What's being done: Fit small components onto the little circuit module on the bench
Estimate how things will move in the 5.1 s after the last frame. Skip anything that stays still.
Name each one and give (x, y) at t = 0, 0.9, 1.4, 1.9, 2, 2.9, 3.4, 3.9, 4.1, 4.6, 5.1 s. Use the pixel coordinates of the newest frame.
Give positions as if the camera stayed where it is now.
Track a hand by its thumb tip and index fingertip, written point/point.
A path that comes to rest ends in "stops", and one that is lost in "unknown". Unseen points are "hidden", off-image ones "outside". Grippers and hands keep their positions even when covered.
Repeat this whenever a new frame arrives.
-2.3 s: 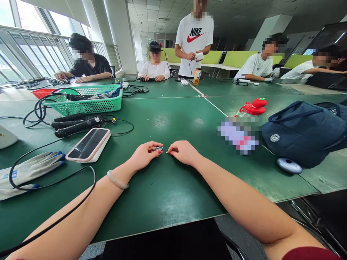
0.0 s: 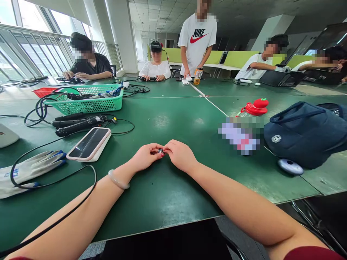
small circuit module: (160, 151) (161, 149) (160, 151) (152, 146) (145, 142) hidden hidden (149, 145) (161, 148) stops
left hand: (164, 155)/(165, 151) (164, 151)/(166, 144) (164, 152)/(168, 147) (154, 146)/(157, 141) (144, 143)/(148, 138) (122, 142)/(125, 138) (124, 139)/(125, 138) (151, 145)/(153, 147) (162, 149)/(164, 152) (162, 148)/(166, 148) (162, 148)/(163, 149)
right hand: (165, 149)/(163, 152) (163, 152)/(163, 150) (159, 155)/(164, 154) (161, 153)/(163, 150) (163, 150)/(165, 149) (170, 146)/(170, 148) (170, 147)/(169, 148) (162, 158)/(163, 151) (159, 162)/(163, 154) (157, 157)/(162, 154) (162, 155)/(163, 156)

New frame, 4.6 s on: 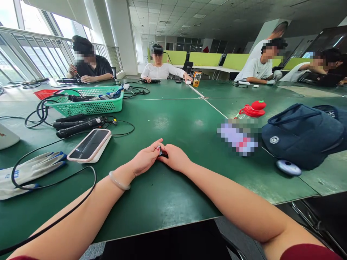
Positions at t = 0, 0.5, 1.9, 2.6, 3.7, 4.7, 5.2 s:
right hand: (157, 158)/(162, 155) (162, 156)/(163, 157) (163, 154)/(164, 154) (167, 152)/(163, 153) (164, 150)/(163, 152) (164, 152)/(164, 156) (165, 150)/(163, 148)

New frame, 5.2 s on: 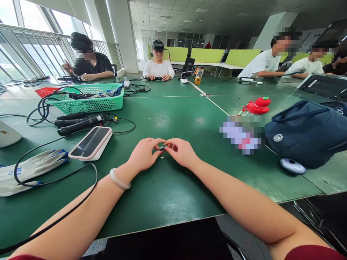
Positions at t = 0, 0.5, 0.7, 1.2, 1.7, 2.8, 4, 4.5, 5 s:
tiny silver component: (162, 157) (162, 157) (162, 157) (162, 158) (165, 148) (169, 149) hidden hidden (164, 152)
left hand: (161, 150)/(165, 142) (162, 157)/(168, 150) (160, 150)/(163, 146) (159, 147)/(159, 141) (163, 152)/(161, 146) (162, 149)/(160, 146) (165, 154)/(160, 150) (165, 152)/(160, 148) (163, 147)/(157, 144)
right hand: (166, 148)/(165, 145) (148, 173)/(144, 154) (161, 153)/(161, 158) (164, 156)/(164, 156) (166, 148)/(165, 151) (170, 145)/(166, 145) (164, 147)/(162, 150) (165, 146)/(163, 148) (163, 163)/(165, 163)

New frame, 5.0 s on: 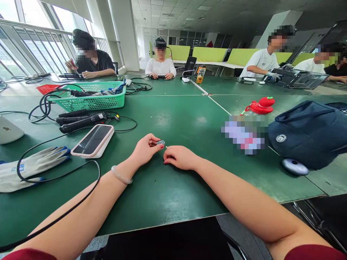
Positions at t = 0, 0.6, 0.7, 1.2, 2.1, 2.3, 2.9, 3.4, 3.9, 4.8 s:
left hand: (165, 146)/(159, 142) (168, 150)/(160, 147) (168, 150)/(160, 147) (169, 151)/(160, 147) (167, 149)/(161, 145) (168, 150)/(162, 146) (167, 152)/(162, 148) (168, 155)/(162, 149) (167, 149)/(164, 145) (125, 140)/(130, 135)
right hand: (165, 162)/(166, 162) (169, 147)/(165, 147) (170, 146)/(165, 147) (170, 146)/(164, 148) (170, 149)/(171, 152) (171, 149)/(172, 152) (173, 143)/(172, 146) (168, 147)/(167, 151) (167, 150)/(167, 148) (178, 142)/(170, 143)

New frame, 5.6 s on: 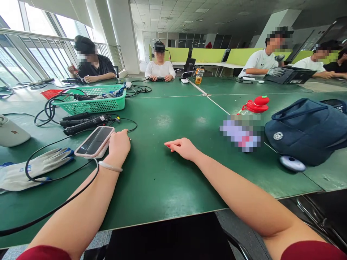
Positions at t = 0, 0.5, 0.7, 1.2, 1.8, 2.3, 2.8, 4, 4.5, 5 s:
small circuit module: hidden hidden (148, 140) (163, 148) (162, 144) (165, 147) (164, 149) stops
left hand: (127, 137)/(127, 134) (133, 137)/(135, 138) (148, 141)/(150, 144) (165, 148)/(166, 152) (163, 145)/(166, 140) (168, 152)/(170, 141) (168, 154)/(170, 140) (167, 155)/(164, 149) stops
right hand: (168, 146)/(165, 145) (170, 146)/(165, 143) (169, 149)/(165, 146) (170, 153)/(166, 150) (169, 147)/(169, 141) (167, 146)/(168, 136) (166, 149)/(163, 138) (169, 148)/(167, 151) (172, 163)/(178, 162) (174, 160)/(180, 163)

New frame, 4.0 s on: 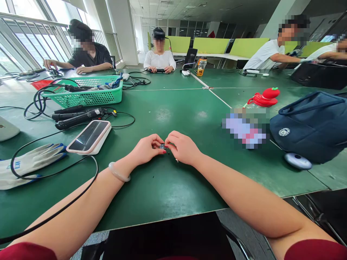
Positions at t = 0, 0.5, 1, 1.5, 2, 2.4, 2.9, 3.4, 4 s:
right hand: (168, 144)/(166, 147) (172, 160)/(178, 159) (174, 157)/(180, 160) (172, 151)/(174, 153) (166, 148)/(167, 150) (169, 151)/(170, 151) (168, 145)/(168, 147) (168, 144)/(169, 147) (166, 146)/(164, 147)

